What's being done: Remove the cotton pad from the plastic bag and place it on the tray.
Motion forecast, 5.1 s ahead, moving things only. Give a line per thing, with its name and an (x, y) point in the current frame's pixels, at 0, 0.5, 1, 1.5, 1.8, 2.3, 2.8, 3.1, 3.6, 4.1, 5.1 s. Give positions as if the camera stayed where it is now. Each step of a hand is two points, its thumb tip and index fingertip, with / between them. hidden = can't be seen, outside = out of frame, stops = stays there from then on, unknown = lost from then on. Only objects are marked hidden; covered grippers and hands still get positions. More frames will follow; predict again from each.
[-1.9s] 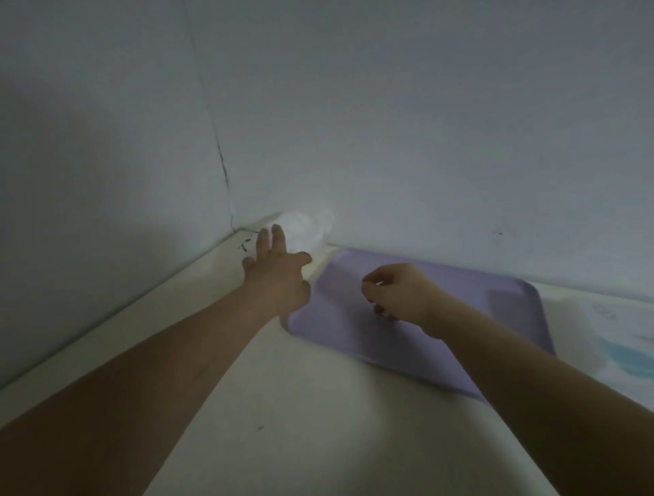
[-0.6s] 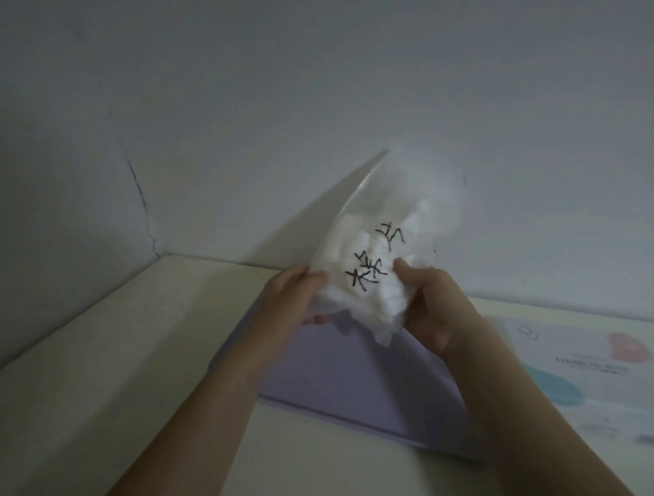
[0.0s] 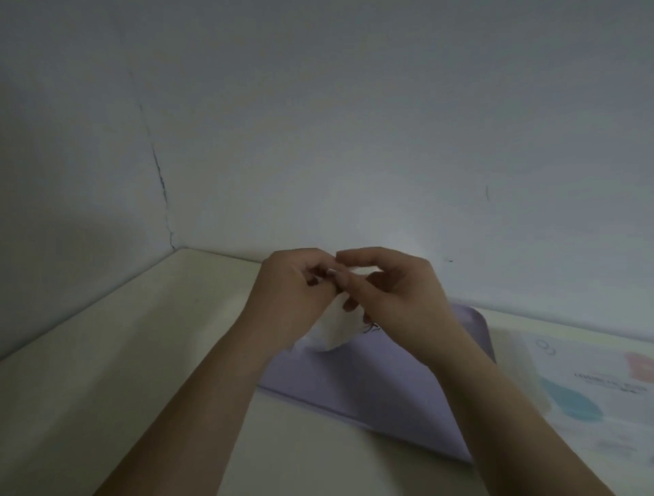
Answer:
clear plastic bag with black writing: (337, 319) (344, 287) (351, 311) (350, 311) (371, 310) (440, 270) (471, 333) (489, 308) (444, 302) (457, 258) (473, 250)
bunch of white cotton pads: hidden hidden hidden hidden hidden hidden hidden (406, 277) (353, 301) (346, 333) (349, 349)
left hand: (333, 278)/(347, 277) (289, 240)/(291, 239) (332, 288)/(342, 285) (341, 293)/(317, 299) (374, 309)/(351, 292) (385, 177)/(372, 218) (422, 284)/(410, 256) (440, 305)/(431, 274) (370, 322)/(352, 296) (345, 359)/(334, 315) (414, 280)/(405, 229)
right hand: (343, 276)/(341, 259) (404, 265)/(398, 264) (387, 277)/(382, 275) (398, 294)/(393, 295) (391, 270)/(385, 279) (430, 233)/(447, 236) (432, 231)/(410, 239) (468, 209)/(442, 194) (413, 267)/(404, 283) (467, 238)/(448, 258) (453, 243)/(436, 253)

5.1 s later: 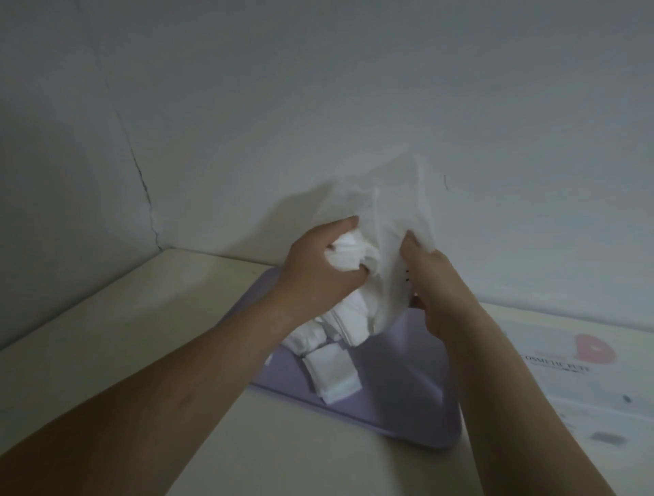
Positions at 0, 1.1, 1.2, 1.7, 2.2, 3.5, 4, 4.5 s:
clear plastic bag with black writing: (388, 235) (405, 209) (412, 210) (445, 204) (420, 202) (324, 199) (270, 195) (179, 193)
left hand: (367, 269)/(359, 220) (397, 291)/(373, 275) (379, 296)/(362, 279) (340, 286)/(357, 246) (343, 258)/(344, 219) (277, 235)/(285, 250) (241, 233)/(261, 231) (193, 247)/(208, 243)
right hand: (406, 233)/(395, 243) (437, 203)/(396, 219) (451, 204)/(412, 211) (500, 208)/(453, 207) (466, 209)/(413, 203) (337, 223)/(324, 228) (299, 250)/(300, 253) (235, 310)/(243, 315)

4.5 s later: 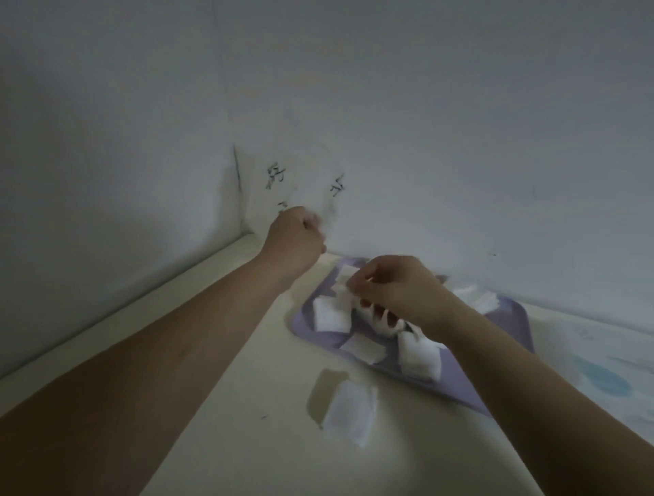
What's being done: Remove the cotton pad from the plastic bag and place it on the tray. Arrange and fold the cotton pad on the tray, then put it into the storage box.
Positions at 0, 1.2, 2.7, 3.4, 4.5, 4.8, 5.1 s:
clear plastic bag with black writing: (296, 184) (268, 260) stops
cosmetic puff storage box: (603, 373) (603, 373) (643, 364) (609, 370) stops
thin stack of white cotton pads: (482, 373) (482, 373) (482, 373) (469, 330) (480, 349) stops
left hand: (310, 230)/(323, 227) (534, 364)/(529, 352) (504, 328)/(494, 335) (469, 347)/(468, 322) (465, 347)/(467, 324) (434, 349)/(422, 353) (436, 350)/(440, 343)
right hand: (351, 285)/(356, 289) (564, 315)/(582, 282) (559, 381)/(563, 376) (492, 357)/(496, 328) (486, 352)/(476, 339) (486, 348)/(479, 342) (481, 345)/(473, 340)

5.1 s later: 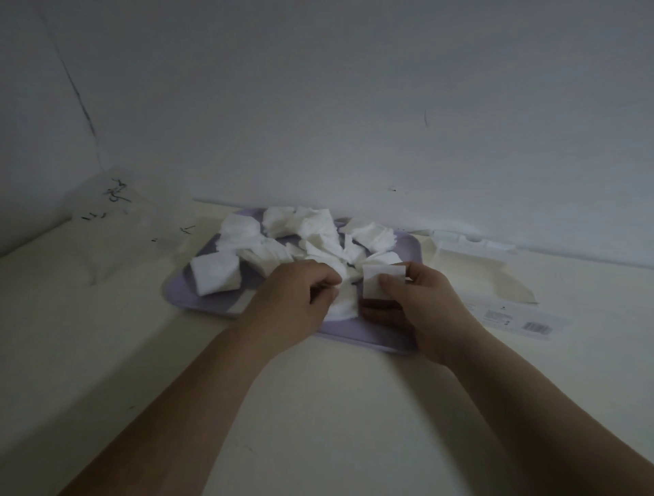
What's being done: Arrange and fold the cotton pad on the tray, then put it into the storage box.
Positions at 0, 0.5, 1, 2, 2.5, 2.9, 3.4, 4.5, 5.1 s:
thin stack of white cotton pads: (383, 281) (379, 280) (381, 270) (369, 279) (368, 293) (360, 297) (381, 282) (366, 288) (364, 280)
square stack of white cotton pads: (342, 302) (338, 296) (340, 248) (349, 268) hidden hidden hidden hidden hidden
left hand: (335, 292)/(339, 285) (336, 296)/(338, 282) (327, 253)/(331, 245) (357, 284)/(346, 262) (368, 305)/(357, 301) (355, 301)/(357, 303) (336, 304)/(345, 278) (350, 284)/(350, 273) (345, 274)/(348, 268)
right hand: (380, 280)/(372, 276) (378, 279)/(372, 272) (384, 268)/(373, 267) (372, 286)/(362, 274) (383, 300)/(363, 267) (377, 308)/(360, 265) (387, 286)/(385, 285) (380, 279)/(372, 274) (362, 310)/(364, 259)

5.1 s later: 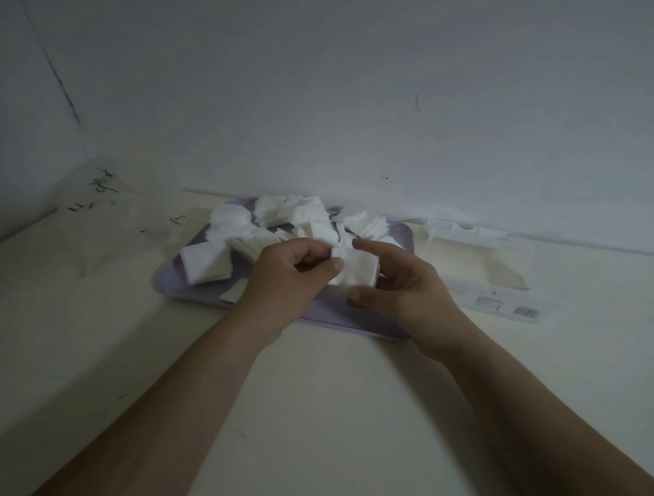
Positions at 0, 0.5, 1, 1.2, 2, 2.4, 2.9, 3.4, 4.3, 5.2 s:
square stack of white cotton pads: hidden hidden hidden hidden hidden hidden hidden hidden (330, 302) (343, 272)
left hand: (335, 262)/(339, 256) (328, 255)/(334, 245) (332, 257)/(337, 247) (332, 255)/(337, 243) (335, 263)/(336, 252) (340, 266)/(341, 257) (345, 295)/(340, 284) (342, 288)/(340, 286) (327, 287)/(319, 294) (336, 272)/(337, 265)
right hand: (353, 298)/(355, 247) (360, 294)/(356, 252) (366, 284)/(362, 256) (367, 284)/(369, 247) (364, 276)/(359, 255) (364, 272)/(356, 254) (369, 288)/(353, 248) (361, 289)/(358, 252) (375, 272)/(378, 247) (364, 271)/(369, 257)

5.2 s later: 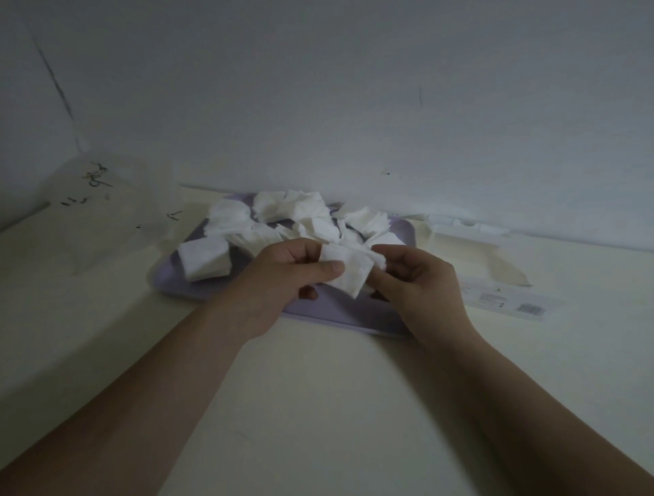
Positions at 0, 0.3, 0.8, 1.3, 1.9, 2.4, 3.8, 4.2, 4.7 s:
thin stack of white cotton pads: (370, 261) (368, 266) (353, 265) (355, 275) (359, 271) (421, 237) (387, 257) (397, 253) (391, 257)
small wad of white cotton pads: hidden hidden hidden (388, 244) (388, 244) (385, 249) (348, 277) (350, 276) (347, 282)
left hand: (339, 269)/(339, 262) (341, 270)/(339, 261) (350, 274)/(334, 264) (350, 292)/(346, 273) (349, 282)/(353, 274) (367, 250)/(374, 240) (356, 286)/(336, 273) (339, 277)/(333, 268) (345, 283)/(337, 269)
right hand: (368, 267)/(372, 253) (369, 266)/(365, 255) (354, 277)/(361, 255) (376, 287)/(362, 255) (363, 282)/(356, 253) (421, 247)/(424, 227) (388, 263)/(389, 246) (398, 257)/(403, 237) (390, 259)/(393, 244)

